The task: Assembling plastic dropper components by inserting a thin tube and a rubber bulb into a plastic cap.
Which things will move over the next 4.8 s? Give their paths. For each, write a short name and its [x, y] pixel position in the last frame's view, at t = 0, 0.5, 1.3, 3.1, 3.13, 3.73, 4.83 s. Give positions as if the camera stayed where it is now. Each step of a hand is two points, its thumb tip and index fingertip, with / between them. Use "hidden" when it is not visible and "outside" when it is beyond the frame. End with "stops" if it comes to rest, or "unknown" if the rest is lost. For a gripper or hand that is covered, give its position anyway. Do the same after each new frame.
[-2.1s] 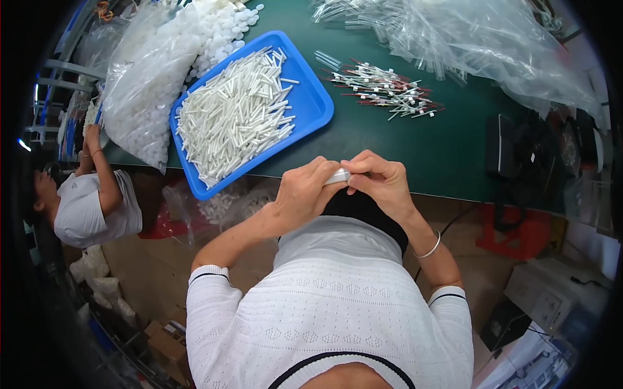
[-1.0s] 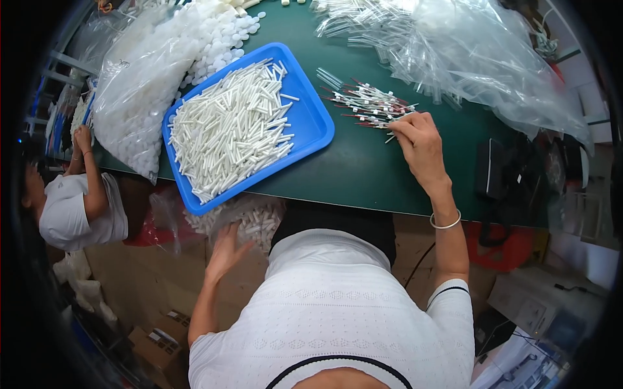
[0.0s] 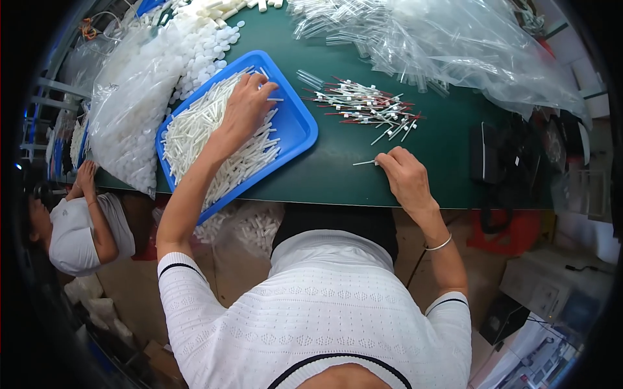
thin stem with red wire: [373, 162] [367, 153] [374, 157] [337, 174] [337, 175] [338, 186] [342, 150]
translucent plastic cap: hidden hidden hidden [328, 171] [328, 171] [330, 181] [354, 148]
left hand: [274, 102]/[278, 93] [355, 166]/[359, 164] [233, 46]/[231, 40] [321, 175]/[328, 155] [322, 175]/[328, 155] [323, 189]/[325, 170] [309, 160]/[313, 149]
right hand: [384, 163]/[382, 159] [377, 161]/[383, 143] [374, 162]/[365, 161] [341, 180]/[340, 178] [339, 180]/[339, 176] [334, 187]/[324, 178] [357, 154]/[350, 133]

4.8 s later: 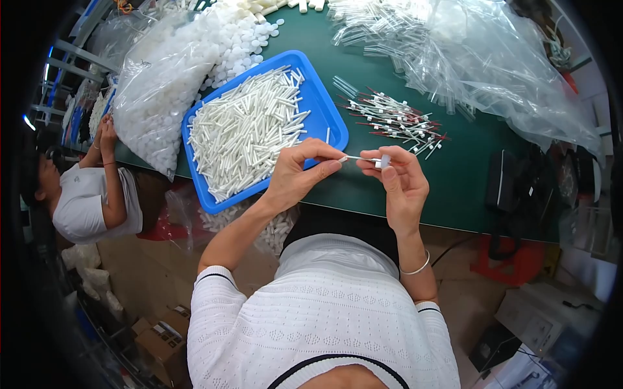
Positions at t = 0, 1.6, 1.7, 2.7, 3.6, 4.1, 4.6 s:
thin stem with red wire: [373, 161] [386, 136] [382, 129] hidden hidden hidden hidden
translucent plastic cap: [385, 161] [393, 135] [389, 129] [379, 167] hidden hidden [368, 201]
thin white tube: [343, 158] [371, 136] [369, 129] hidden hidden hidden hidden
thick white cylindrical sleeve: hidden [336, 70] [338, 88] [356, 166] [382, 163] [373, 183] [357, 199]
clear plastic tube: [346, 87] [346, 87] [346, 87] [346, 87] [351, 139] [354, 177] hidden
left hand: [338, 167]/[343, 157] [318, 59]/[315, 52] [323, 82]/[324, 71] [337, 171]/[344, 159] [343, 89]/[351, 78] [362, 186]/[372, 173] [359, 196]/[359, 203]
right hand: [387, 168]/[382, 147] [391, 139]/[384, 130] [391, 132]/[383, 122] [387, 166]/[372, 157] [387, 174]/[389, 159] [383, 191]/[383, 179] [368, 208]/[368, 195]

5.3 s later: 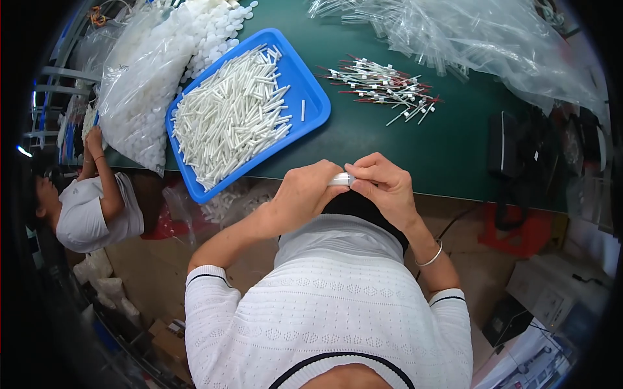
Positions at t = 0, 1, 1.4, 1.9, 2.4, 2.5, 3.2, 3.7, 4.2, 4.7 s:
translucent plastic cap: [350, 179] [352, 171] [277, 200] hidden hidden hidden hidden hidden hidden hidden
thick white cylindrical sleeve: [339, 180] [347, 190] [272, 206] hidden hidden hidden hidden hidden hidden hidden
thin stem with red wire: hidden hidden hidden [451, 135] [457, 142] [435, 139] [356, 155] [348, 159] [355, 165] [366, 120]
translucent plastic cap: hidden hidden hidden hidden [260, 12] [293, 37] [330, 141] [340, 156] [341, 166] [378, 117]
thin white tube: [303, 110] [303, 110] [303, 110] [303, 110] [303, 110] [303, 110] [303, 110] [303, 110] [303, 110] [322, 118]
left hand: [343, 189]/[339, 174] [338, 167]/[351, 199] [272, 207]/[273, 208] [239, 71]/[241, 71] [263, 17]/[265, 12] [288, 41]/[293, 33] [318, 141]/[330, 128] [335, 161]/[340, 144] [325, 161]/[332, 142] [313, 125]/[310, 118]
right hand: [353, 184]/[347, 168] [346, 207]/[361, 171] [405, 140]/[407, 123] [454, 143]/[457, 139] [456, 144]/[454, 141] [435, 143]/[429, 131] [363, 161]/[366, 158] [350, 162]/[354, 160] [343, 168]/[335, 159] [380, 124]/[375, 106]

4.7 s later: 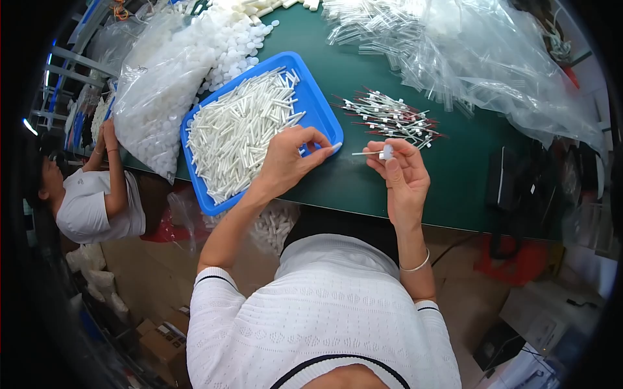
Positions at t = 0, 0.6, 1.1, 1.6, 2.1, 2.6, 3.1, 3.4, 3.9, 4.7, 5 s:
thin stem with red wire: [376, 154] [354, 163] hidden hidden hidden hidden hidden hidden hidden hidden hidden
translucent plastic cap: [387, 152] [359, 163] [393, 148] [394, 152] [365, 160] [363, 165] [382, 165] [395, 152] [381, 169] [360, 195] [356, 204]
thin white tube: [334, 147] [345, 162] [373, 145] [372, 151] [346, 160] hidden hidden hidden hidden hidden hidden
thick white cylindrical sleeve: hidden hidden hidden [307, 41] [342, 155] [346, 155] [366, 154] [378, 140] [362, 181] [351, 196] [351, 204]
clear plastic tube: hidden hidden hidden hidden hidden hidden [332, 37] [332, 108] [345, 179] hidden hidden
left hand: [325, 152]/[323, 145] [336, 167]/[338, 162] [314, 16]/[316, 18] [303, 49]/[295, 44] [325, 157]/[326, 148] [343, 159]/[344, 144] [327, 45]/[319, 45] [325, 114]/[332, 97] [347, 187]/[355, 173] [352, 195]/[348, 207] [351, 206]/[346, 203]
right hand: [389, 158]/[385, 141] [353, 172]/[359, 164] [383, 157]/[391, 140] [394, 154]/[389, 142] [371, 158]/[362, 149] [356, 168]/[361, 152] [371, 166]/[376, 151] [381, 153]/[383, 134] [375, 188]/[374, 175] [363, 204]/[362, 191] [361, 209]/[357, 202]

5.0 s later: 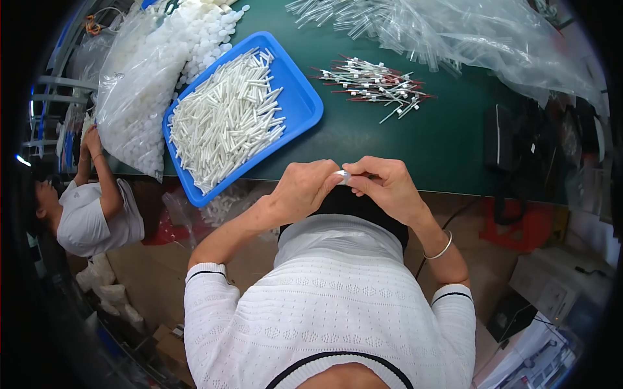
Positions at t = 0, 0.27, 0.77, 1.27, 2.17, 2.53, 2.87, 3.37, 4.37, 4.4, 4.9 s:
translucent plastic cap: [346, 177] [352, 176] [353, 178] [342, 162] hidden hidden hidden hidden hidden hidden hidden
thin stem with red wire: hidden hidden hidden hidden [418, 104] [421, 134] [428, 134] [433, 136] [338, 160] [338, 161] [343, 156]
translucent plastic cap: hidden hidden hidden hidden hidden hidden hidden [268, 9] [330, 157] [330, 158] [331, 163]
left hand: [341, 179]/[335, 177] [344, 188]/[338, 175] [345, 186]/[342, 172] [327, 157]/[348, 186] [258, 225]/[253, 215] [272, 232]/[277, 220] [246, 34]/[246, 35] [268, 15]/[268, 11] [323, 162]/[328, 148] [324, 163]/[328, 149] [332, 175]/[334, 151]
right hand: [352, 181]/[346, 174] [354, 182]/[349, 167] [356, 183]/[352, 165] [345, 198]/[357, 159] [411, 130]/[413, 112] [437, 142]/[440, 130] [431, 138]/[432, 133] [430, 137]/[426, 125] [339, 165]/[343, 162] [339, 165]/[343, 162] [335, 165]/[326, 162]

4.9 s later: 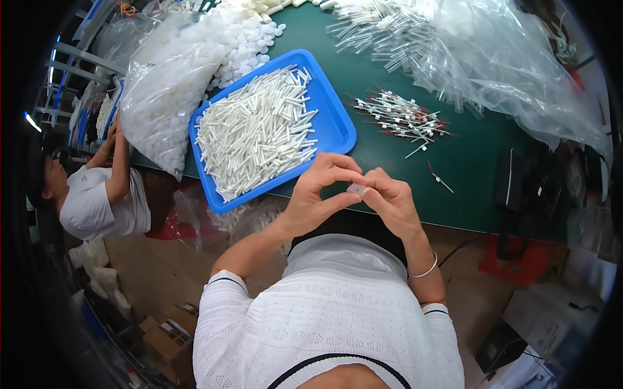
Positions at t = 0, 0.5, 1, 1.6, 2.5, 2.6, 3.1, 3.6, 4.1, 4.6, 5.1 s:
thin stem with red wire: [370, 186] [375, 182] [385, 157] [381, 161] hidden hidden hidden hidden hidden hidden hidden
translucent plastic cap: [357, 191] [383, 172] [397, 154] [387, 159] [386, 139] [385, 146] [387, 173] [404, 174] [415, 174] [396, 198] [366, 205]
thin white tube: hidden hidden [353, 160] [364, 160] [363, 143] [363, 150] hidden hidden hidden hidden hidden
thick white cylindrical sleeve: hidden hidden hidden hidden [363, 139] [363, 145] [368, 168] [386, 163] [396, 165] [377, 195] [362, 204]
clear plastic tube: hidden hidden hidden hidden hidden hidden hidden [357, 38] [370, 162] hidden hidden
left hand: [357, 202]/[363, 180] [316, 118]/[316, 113] [353, 166]/[357, 159] [343, 112]/[349, 103] [354, 147]/[358, 134] [353, 156]/[356, 142] [355, 173]/[364, 156] [358, 42]/[356, 36] [376, 167]/[387, 156] [366, 199]/[371, 193] [364, 204]/[358, 204]
right hand: [360, 192]/[352, 188] [386, 176]/[378, 164] [402, 162]/[393, 143] [380, 167]/[383, 153] [391, 144]/[384, 130] [389, 148]/[381, 133] [380, 179]/[382, 163] [388, 172]/[395, 159] [400, 172]/[403, 158] [388, 206]/[393, 189] [372, 209]/[367, 197]

